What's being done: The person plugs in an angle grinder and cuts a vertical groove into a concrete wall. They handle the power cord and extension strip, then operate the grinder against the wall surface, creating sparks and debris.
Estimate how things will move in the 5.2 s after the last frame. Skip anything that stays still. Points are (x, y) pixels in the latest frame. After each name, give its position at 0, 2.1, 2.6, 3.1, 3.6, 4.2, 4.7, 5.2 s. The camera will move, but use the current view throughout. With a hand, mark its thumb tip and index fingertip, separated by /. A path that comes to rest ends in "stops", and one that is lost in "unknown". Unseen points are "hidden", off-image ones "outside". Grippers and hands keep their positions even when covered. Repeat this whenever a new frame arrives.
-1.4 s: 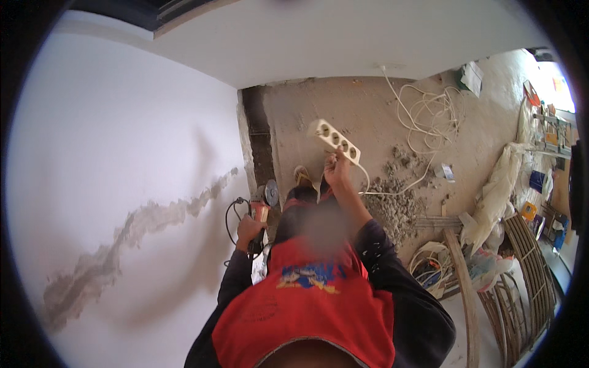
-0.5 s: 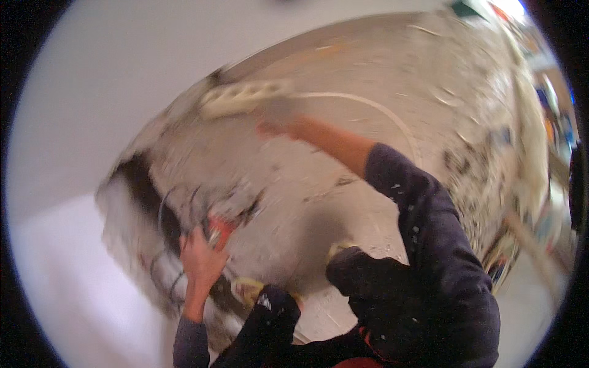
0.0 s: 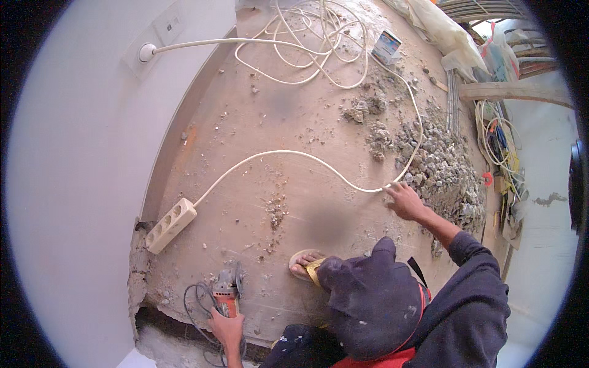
cream four-socket power strip with cord: (171, 225) (198, 244) (188, 251) (181, 267) stops
left hand: (239, 317)/(213, 310) (254, 301)/(227, 301) (220, 320)/(209, 319) (209, 362)/(202, 356) outside (221, 332)/(220, 331) (227, 315)/(223, 318) (202, 355)/(199, 358)
right hand: (386, 202)/(383, 184) (221, 227)/(191, 227) (204, 236)/(186, 227) (191, 264)/(170, 260) (168, 337)/(180, 326) outside (252, 295)/(255, 280) (232, 298)/(227, 281)

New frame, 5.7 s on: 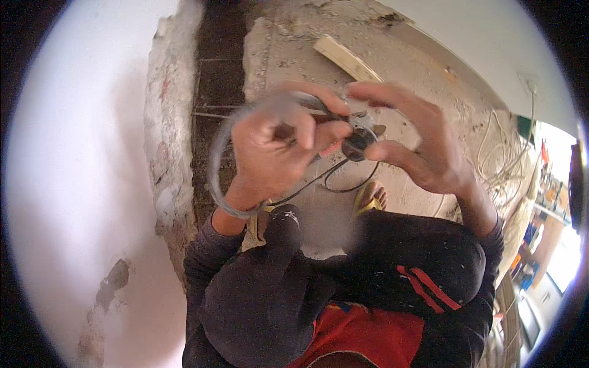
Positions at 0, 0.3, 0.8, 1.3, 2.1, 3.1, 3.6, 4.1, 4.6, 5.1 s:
cream four-socket power strip with cord: (350, 62) (350, 62) (350, 62) (350, 62) (395, 81) (395, 66) (388, 77) (383, 83) stops
left hand: (335, 125)/(307, 134) (366, 124)/(350, 128) (343, 155)/(328, 113) (329, 82)/(307, 63) (365, 67)/(352, 57) (373, 57)/(362, 26) (355, 73)/(357, 43) (351, 86)/(351, 56) (354, 85)/(356, 56) (356, 85)/(356, 57)
right hand: (373, 147)/(365, 99) (415, 127)/(406, 104) (445, 172)/(445, 167) (442, 177)/(438, 172) (427, 179)/(431, 170) (411, 168)/(407, 162) (432, 128)/(432, 124) (421, 111)/(422, 100) (395, 79)/(391, 74) (385, 78)/(385, 74)

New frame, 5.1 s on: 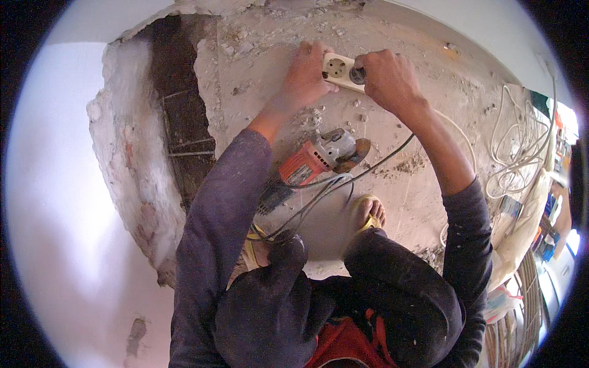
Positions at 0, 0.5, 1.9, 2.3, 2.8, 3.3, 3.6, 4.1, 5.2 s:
cream four-socket power strip with cord: (363, 76) (353, 49) stops
red and black angle grinder with cord: (303, 167) (300, 164) (318, 178) (293, 152) (288, 133) (271, 141) (279, 134) (294, 118) (294, 117)
left hand: (334, 87)/(326, 53) (312, 166)/(293, 142) (316, 194)/(303, 163) (292, 158)/(287, 147) (293, 162)/(275, 136) (269, 161)/(251, 140) (276, 159)/(254, 141) (304, 118)/(295, 115) (316, 108)/(295, 103)
right hand: (366, 75)/(366, 69) (364, 73)/(364, 69) (370, 76)/(366, 62) (373, 75)/(369, 62) (378, 78)/(374, 64) (491, 164)/(496, 150) (545, 218)/(550, 206) (552, 260)/(560, 249) (403, 182)/(396, 166)

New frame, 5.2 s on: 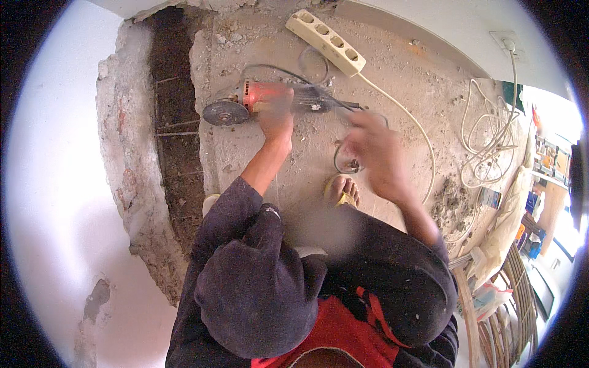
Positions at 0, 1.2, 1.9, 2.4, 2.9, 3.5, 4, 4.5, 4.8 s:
red and black angle grinder with cord: (271, 98) (262, 105) (264, 102) (255, 86) (270, 89) (270, 84) (268, 79) stops
left hand: (291, 92)/(274, 91) (276, 107)/(269, 107) (281, 99)/(267, 100) (278, 96)/(243, 98) (284, 103)/(258, 98) (278, 100)/(252, 92) (304, 105)/(275, 74) (322, 57)/(311, 60) (326, 63)/(313, 65)
right hand: (368, 140)/(361, 127) (369, 175)/(369, 153) (318, 101)/(320, 85) (263, 129)/(295, 96) (282, 141)/(305, 120) (388, 115)/(394, 113) (359, 77)/(361, 67) (363, 57)/(362, 53) (356, 55)/(351, 54)

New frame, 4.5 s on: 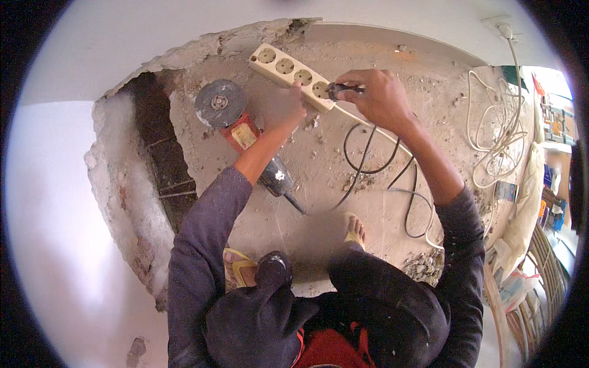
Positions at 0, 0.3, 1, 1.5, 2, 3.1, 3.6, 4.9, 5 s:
left hand: (304, 91)/(294, 94) (309, 98)/(296, 101) (317, 96)/(306, 96) (307, 95)/(312, 96) (312, 104)/(307, 97) (324, 135)/(307, 112) (273, 189)/(263, 180) unknown
right hand: (343, 91)/(342, 84) (336, 85)/(332, 85) (333, 88)/(333, 82) (329, 86)/(339, 86) (326, 88)/(332, 87) (309, 151)/(314, 127) (250, 164)/(259, 128) unknown

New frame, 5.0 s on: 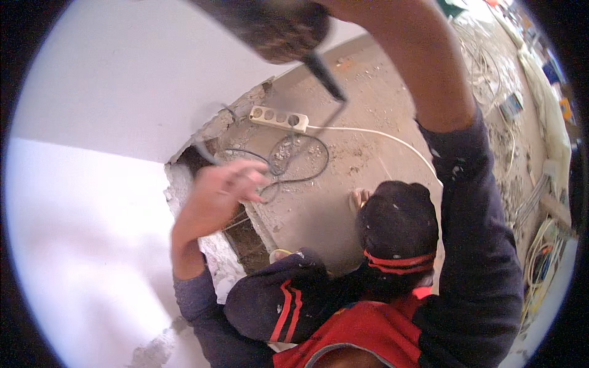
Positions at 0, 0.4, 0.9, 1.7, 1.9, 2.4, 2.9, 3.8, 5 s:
red and black angle grinder with cord: (248, 17) (266, 61) (232, 195) (251, 199) (257, 198) (260, 198) (258, 196) (257, 192) (237, 212)
left hand: (246, 176)/(257, 170) (280, 187)/(278, 149) (274, 197)/(246, 178) (284, 218)/(272, 205) (283, 219)/(261, 210) (289, 225)/(259, 212) (289, 221)/(264, 212) (288, 218)/(260, 208) (264, 227)/(247, 229)
right hand: outside (274, 82)/(269, 72) (249, 204)/(237, 174) (259, 177)/(253, 188) (267, 177)/(252, 188) (274, 179)/(255, 192) (271, 176)/(257, 188) (268, 172)/(255, 187) (243, 229)/(249, 222)

